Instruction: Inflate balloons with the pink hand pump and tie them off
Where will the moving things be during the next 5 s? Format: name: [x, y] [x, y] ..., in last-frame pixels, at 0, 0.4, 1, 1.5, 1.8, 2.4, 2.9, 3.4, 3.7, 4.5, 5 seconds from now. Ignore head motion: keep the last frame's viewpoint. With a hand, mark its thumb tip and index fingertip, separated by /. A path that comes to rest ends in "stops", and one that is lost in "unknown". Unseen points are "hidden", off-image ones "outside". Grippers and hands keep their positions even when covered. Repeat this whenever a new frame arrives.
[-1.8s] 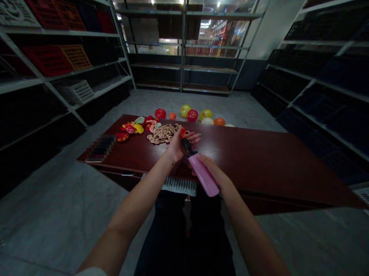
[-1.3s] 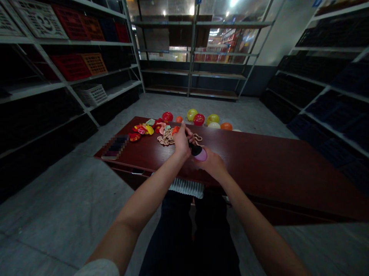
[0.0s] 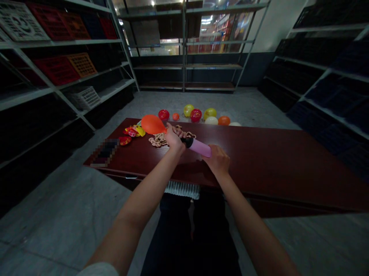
pink hand pump: [199, 147] [192, 150] [196, 150] [192, 151] [190, 151] [199, 148] [190, 151] [195, 150] stops
orange balloon: [152, 124] [113, 115] [143, 115] [142, 118] [112, 111] [144, 111] [136, 126] [122, 113] [152, 120] [117, 111] [154, 116]
left hand: [168, 121]/[174, 132] [133, 111]/[140, 122] [161, 115]/[167, 128] [157, 117]/[162, 129] [133, 110]/[136, 120] [164, 111]/[170, 124] [155, 125]/[156, 132] [142, 111]/[148, 121] [170, 119]/[175, 131] [135, 110]/[139, 120] [172, 117]/[176, 128]
right hand: [205, 153]/[209, 147] [199, 155]/[203, 150] [200, 157]/[205, 152] [197, 156]/[201, 153] [197, 156]/[200, 153] [202, 155]/[207, 149] [198, 157]/[201, 152] [201, 157]/[204, 151] stops

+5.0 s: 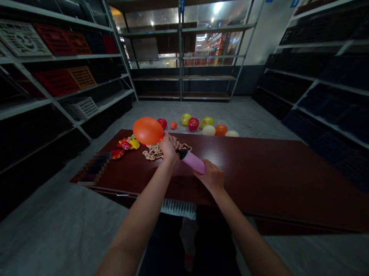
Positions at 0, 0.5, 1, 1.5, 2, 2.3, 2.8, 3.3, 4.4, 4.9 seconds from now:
pink hand pump: [193, 162] [190, 167] [191, 153] [197, 176] [209, 172] [193, 166] [191, 167] [199, 166] [199, 175] [188, 161]
orange balloon: [148, 130] [103, 140] [110, 153] [129, 151] [113, 151] [108, 152] [114, 148] [89, 145] [83, 132] [106, 128]
left hand: [167, 130]/[170, 142] [129, 137]/[128, 145] [135, 138]/[139, 148] [156, 148]/[156, 158] [137, 139]/[139, 149] [137, 138]/[142, 151] [142, 142]/[142, 151] [121, 133]/[127, 144] [119, 128]/[121, 142] [142, 126]/[150, 142]
right hand: [197, 169]/[201, 163] [198, 173]/[201, 164] [202, 157]/[204, 145] [207, 180]/[212, 174] [220, 175]/[223, 166] [202, 170]/[202, 155] [199, 173]/[201, 161] [205, 173]/[208, 159] [206, 181]/[208, 171] [194, 171]/[198, 161]

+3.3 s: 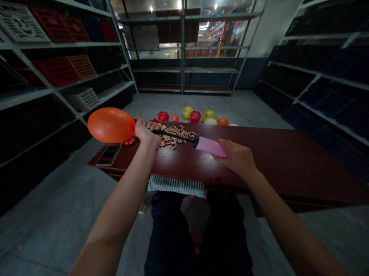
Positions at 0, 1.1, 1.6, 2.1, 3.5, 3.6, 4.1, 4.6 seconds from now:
pink hand pump: [210, 146] [211, 153] [201, 141] [208, 152] [202, 152] [202, 152] [209, 145] [207, 147]
orange balloon: [111, 125] [107, 112] [129, 107] [131, 125] [129, 130] [121, 131] [149, 114] [152, 124]
left hand: [138, 115]/[144, 125] [137, 110]/[140, 123] [160, 108]/[168, 123] [157, 124]/[158, 129] [151, 126]/[153, 132] [148, 125]/[149, 131] [173, 116]/[178, 126] [175, 122]/[181, 132]
right hand: [214, 154]/[217, 142] [215, 161]/[216, 152] [205, 151]/[208, 143] [214, 158]/[217, 150] [208, 157]/[210, 149] [207, 156]/[209, 148] [212, 152]/[215, 145] [212, 152]/[214, 146]

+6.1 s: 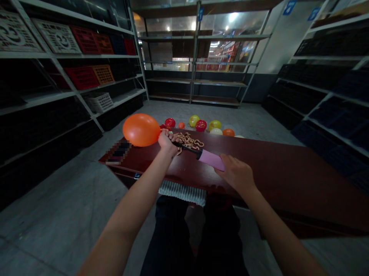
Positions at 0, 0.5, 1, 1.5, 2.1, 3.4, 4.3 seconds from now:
pink hand pump: [211, 159] [216, 161] [205, 153] [218, 162] [204, 158] [208, 155] [202, 155]
orange balloon: [141, 130] [132, 127] [153, 125] [138, 134] [150, 125] [145, 117] [134, 116]
left hand: [166, 130]/[166, 136] [158, 120]/[162, 132] [176, 126]/[178, 136] [162, 132]/[161, 138] [173, 125]/[177, 138] [170, 120]/[174, 130] [158, 122]/[159, 129]
right hand: [218, 166]/[222, 161] [217, 170]/[220, 162] [209, 161]/[214, 154] [223, 168]/[225, 159] [205, 167]/[207, 158] [211, 161]/[212, 154] [206, 161]/[209, 154]

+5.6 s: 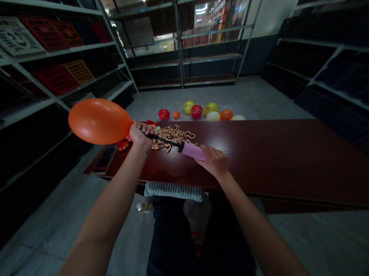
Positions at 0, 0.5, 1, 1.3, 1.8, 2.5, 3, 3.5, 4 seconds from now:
pink hand pump: [193, 151] [200, 146] [195, 148] [193, 150] [197, 148] [196, 157] [203, 163] [186, 170] [198, 174]
orange balloon: [100, 121] [116, 109] [133, 122] [107, 119] [103, 116] [119, 135] [79, 143] [89, 139] [57, 145]
left hand: [135, 118]/[139, 129] [149, 104]/[159, 118] [161, 119]/[167, 131] [143, 119]/[147, 129] [139, 110]/[147, 123] [151, 128]/[153, 138] [120, 127]/[126, 140] [139, 131]/[142, 149] [113, 127]/[112, 141]
right hand: [198, 155]/[201, 147] [201, 152]/[206, 144] [199, 154]/[202, 146] [197, 155]/[200, 146] [200, 153]/[205, 146] [201, 161]/[205, 152] [207, 170]/[211, 157] [188, 182]/[195, 165] [201, 184]/[206, 165]

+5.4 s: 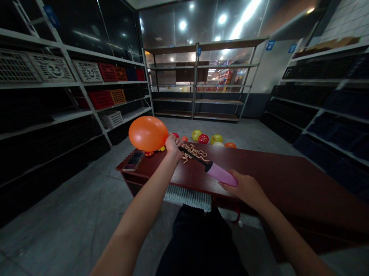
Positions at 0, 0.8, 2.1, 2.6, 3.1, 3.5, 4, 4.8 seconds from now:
pink hand pump: [220, 174] [215, 166] [205, 162] [207, 161] [213, 160] [206, 160] [217, 161] [211, 162]
orange balloon: [148, 133] [147, 142] [152, 146] [137, 129] [176, 126] [154, 136] [156, 129] [157, 136]
left hand: [173, 133]/[174, 141] [173, 139]/[174, 146] [179, 139]/[183, 149] [162, 133]/[165, 141] [195, 139]/[198, 148] [176, 136]/[179, 143] [177, 133]/[179, 140] [180, 137]/[183, 145]
right hand: [222, 181]/[225, 176] [220, 172]/[221, 164] [207, 167]/[208, 160] [209, 166]/[210, 160] [213, 163]/[216, 158] [211, 165]/[211, 159] [218, 165]/[219, 160] [214, 167]/[214, 161]

